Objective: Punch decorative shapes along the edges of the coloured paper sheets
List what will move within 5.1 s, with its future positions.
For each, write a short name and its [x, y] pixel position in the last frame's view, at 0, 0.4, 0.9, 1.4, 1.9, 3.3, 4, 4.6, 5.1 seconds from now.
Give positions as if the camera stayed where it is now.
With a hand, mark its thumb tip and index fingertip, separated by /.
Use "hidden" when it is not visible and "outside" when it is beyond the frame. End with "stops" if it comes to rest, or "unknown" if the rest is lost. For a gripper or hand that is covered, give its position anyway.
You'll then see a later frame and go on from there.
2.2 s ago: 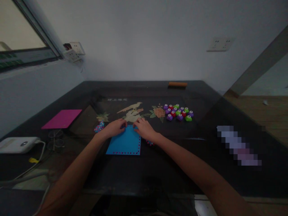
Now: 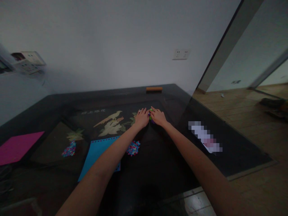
bunch of colourful craft punches: [149, 115] [145, 115] [135, 115] [120, 119] [109, 125] [111, 125] [109, 126] stops
left hand: [149, 115]/[149, 110] [144, 115]/[145, 111] [133, 116]/[135, 111] [120, 118]/[122, 114] [110, 122]/[109, 118] [114, 122]/[116, 119] [122, 160]/[128, 160] [137, 203]/[129, 201] [137, 202]/[131, 200]
right hand: [151, 114]/[149, 111] [146, 114]/[145, 111] [135, 114]/[135, 111] [122, 117]/[122, 115] [109, 123]/[109, 120] [118, 132]/[115, 120] [137, 150]/[138, 155] [133, 176]/[144, 178] [135, 181]/[144, 183]

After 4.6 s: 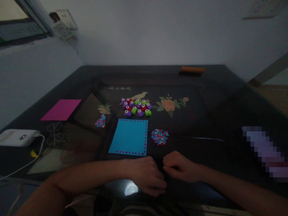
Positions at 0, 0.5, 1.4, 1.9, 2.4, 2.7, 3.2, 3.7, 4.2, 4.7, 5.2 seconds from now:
left hand: [162, 194]/[154, 189] [162, 193]/[155, 188] [161, 191]/[155, 187] [162, 191]/[155, 186] [162, 191]/[156, 186] [162, 190]/[156, 186] [161, 190]/[155, 186] [160, 188]/[156, 185] [160, 188]/[154, 185] [126, 123]/[127, 123] [124, 126]/[125, 118]
right hand: [163, 170]/[175, 176] [163, 174]/[172, 180] [162, 174]/[170, 179] [162, 175]/[170, 179] [161, 174]/[169, 180] [161, 174]/[169, 180] [161, 173]/[169, 179] [162, 174]/[168, 178] [161, 172]/[169, 177] [159, 152]/[162, 157] [141, 129]/[143, 118]

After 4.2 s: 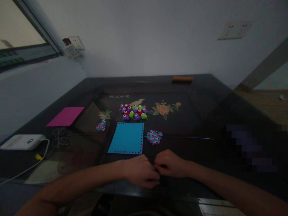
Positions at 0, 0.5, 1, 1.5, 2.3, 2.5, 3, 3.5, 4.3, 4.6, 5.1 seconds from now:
blue paper sheet with punched edges: [127, 137] [127, 137] [128, 139] [128, 139] [128, 138] [127, 138] [129, 130] [133, 129] [134, 126] [124, 111] [117, 107]
left hand: [155, 184]/[149, 182] [123, 126]/[125, 126] [122, 129]/[123, 122] [123, 133]/[124, 123] [121, 130]/[121, 124] [120, 127]/[119, 121] [121, 127]/[121, 126] [125, 134]/[118, 139] [126, 136]/[120, 140] [121, 123]/[114, 132] [117, 118]/[115, 125]
right hand: [155, 170]/[162, 174] [152, 149]/[156, 155] [137, 132]/[139, 122] [137, 135]/[138, 123] [137, 134]/[138, 125] [138, 130]/[139, 124] [141, 119]/[144, 117] [144, 115]/[149, 115] [146, 109]/[147, 113] [149, 108]/[149, 113] [143, 111]/[145, 110]

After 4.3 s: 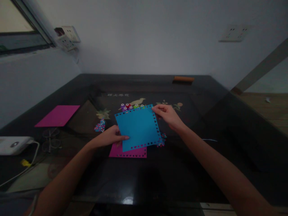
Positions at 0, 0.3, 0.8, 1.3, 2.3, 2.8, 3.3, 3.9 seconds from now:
blue paper sheet with punched edges: [138, 127] [126, 111] [118, 106] [128, 108] [147, 110] [144, 112] stops
purple craft punch: hidden hidden [148, 111] [149, 110] [170, 128] [164, 134] stops
left hand: [129, 138]/[122, 142] [124, 124]/[116, 133] [120, 119]/[116, 126] unknown
right hand: [151, 109]/[153, 113] [154, 108]/[153, 113] [146, 111]/[147, 109] [147, 112]/[148, 110] [165, 134]/[165, 125] [162, 137]/[161, 130] [162, 137]/[160, 133] [161, 140]/[161, 133]

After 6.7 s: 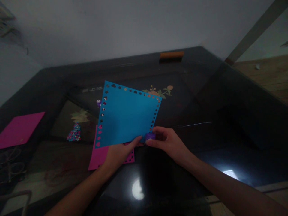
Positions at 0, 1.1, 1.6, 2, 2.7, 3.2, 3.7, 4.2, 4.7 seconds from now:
blue paper sheet with punched edges: [127, 116] [129, 115] [127, 113] [125, 112] [115, 107] [117, 106] [117, 107] [118, 108] [124, 106]
purple craft punch: [150, 137] [150, 135] [149, 134] [149, 135] [153, 129] [150, 130] [149, 131] [154, 131] [153, 131]
left hand: [139, 136]/[138, 136] [138, 135]/[137, 135] [136, 135]/[135, 137] [136, 134]/[134, 134] [131, 129]/[132, 134] [131, 128]/[133, 133] [131, 129]/[133, 134] [130, 128]/[130, 132] [130, 128]/[129, 134]
right hand: [145, 143]/[145, 136] [144, 139]/[146, 134] [144, 141]/[145, 134] [144, 142]/[145, 133] [156, 120]/[148, 129] [153, 124]/[146, 129] [152, 126]/[144, 130] [148, 139]/[147, 126] [149, 136]/[148, 127]

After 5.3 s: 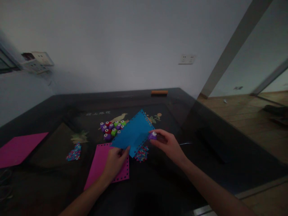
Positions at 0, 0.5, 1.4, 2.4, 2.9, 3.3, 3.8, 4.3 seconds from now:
blue paper sheet with punched edges: [134, 133] [133, 133] [139, 135] [142, 137] [143, 136] [143, 137] [156, 144] [178, 145]
purple craft punch: [153, 136] [171, 120] [173, 122] stops
left hand: [130, 147]/[124, 158] [131, 148]/[129, 150] [133, 150]/[132, 144] [132, 148]/[132, 149] [128, 145]/[127, 139] [128, 145]/[129, 141] [138, 151]/[142, 147] [164, 158]/[168, 154]
right hand: [150, 141]/[149, 133] [169, 120]/[169, 118] [172, 123]/[171, 120] [156, 132]/[157, 131] [156, 134]/[157, 131] [155, 135]/[157, 130] [167, 141]/[167, 135] [189, 143]/[188, 135]

